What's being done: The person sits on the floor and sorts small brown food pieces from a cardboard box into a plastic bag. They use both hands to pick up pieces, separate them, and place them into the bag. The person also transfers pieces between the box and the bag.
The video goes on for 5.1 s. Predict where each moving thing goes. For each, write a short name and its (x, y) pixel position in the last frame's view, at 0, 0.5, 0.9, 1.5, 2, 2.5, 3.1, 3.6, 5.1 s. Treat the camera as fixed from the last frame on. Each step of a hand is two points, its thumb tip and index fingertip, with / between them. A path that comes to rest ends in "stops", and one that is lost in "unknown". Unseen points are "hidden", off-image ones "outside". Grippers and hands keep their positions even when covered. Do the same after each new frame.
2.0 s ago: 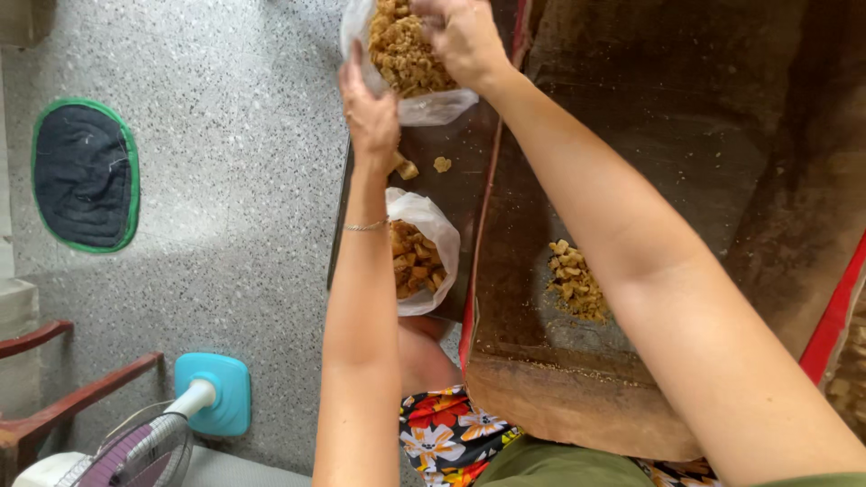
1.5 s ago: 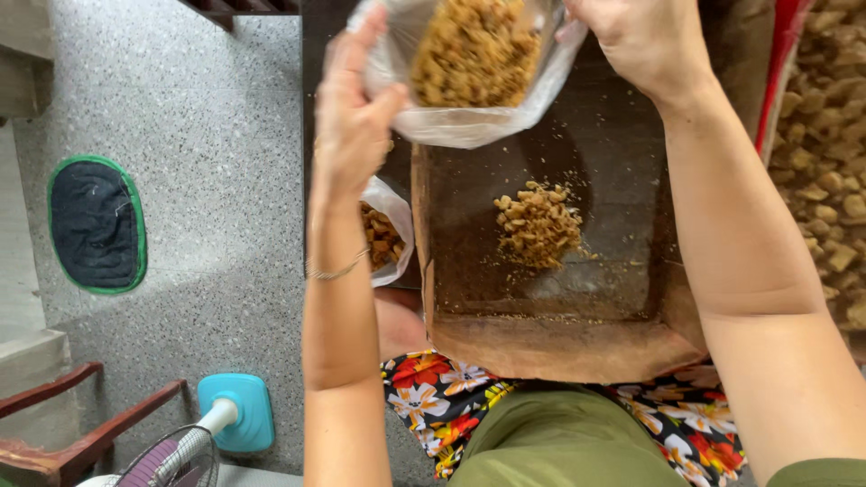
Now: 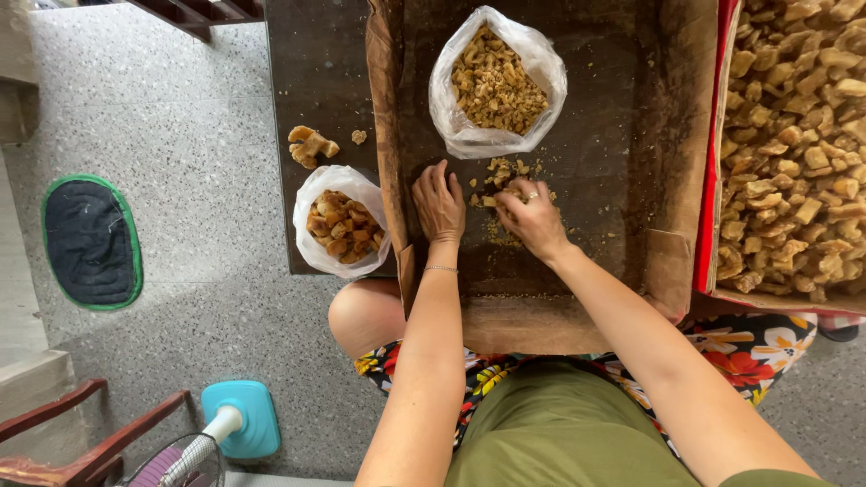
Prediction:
small pile of golden food crumbs: (506, 192) (523, 210) (523, 210) (519, 210) (491, 215) (520, 200) (532, 208) (532, 208) (514, 207)
left hand: (452, 175)/(443, 160) (454, 176)/(446, 162) (455, 175)/(450, 161) (492, 198)/(499, 182) (454, 193)/(449, 182) (458, 192)/(453, 181) (460, 191)/(456, 181) (461, 189)/(458, 176) (437, 191)/(434, 173)
right hand: (499, 210)/(499, 196) (486, 86)/(479, 69) (581, 160)/(580, 144) (525, 242)/(531, 191) (478, 238)/(476, 206) (512, 199)/(521, 198) (490, 57)/(487, 54) (576, 178)/(583, 161) (497, 241)/(489, 232)

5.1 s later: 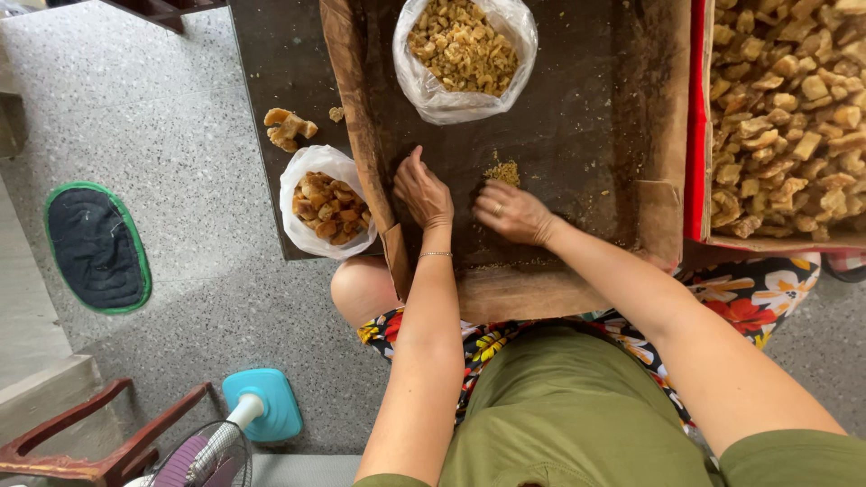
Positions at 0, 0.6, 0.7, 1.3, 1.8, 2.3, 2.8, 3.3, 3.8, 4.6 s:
small pile of golden food crumbs: (503, 173) (503, 187) (509, 186) (498, 179) (496, 164) (482, 25) hidden hidden hidden hidden
right hand: (490, 210)/(480, 202) (499, 188)/(497, 178) (525, 169)/(518, 160) (489, 193)/(501, 183) (494, 164)/(501, 166) (479, 25)/(491, 39) (440, 31)/(470, 28) (516, 153)/(518, 127) (511, 181)/(506, 172) (517, 194)/(518, 167)

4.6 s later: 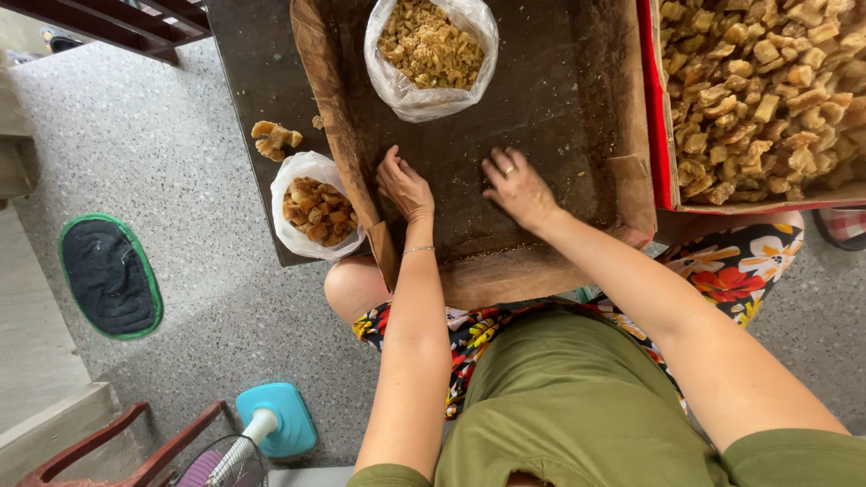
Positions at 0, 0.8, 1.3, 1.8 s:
white plastic bag of small golden crumbs: (430, 51) (430, 51) (424, 48) (231, 30)
left hand: (403, 163)/(394, 147) (396, 108)/(374, 95) (386, 71)/(386, 78) (189, 70)/(193, 74)
right hand: (491, 187)/(489, 162) (445, 54)/(443, 48) outside outside

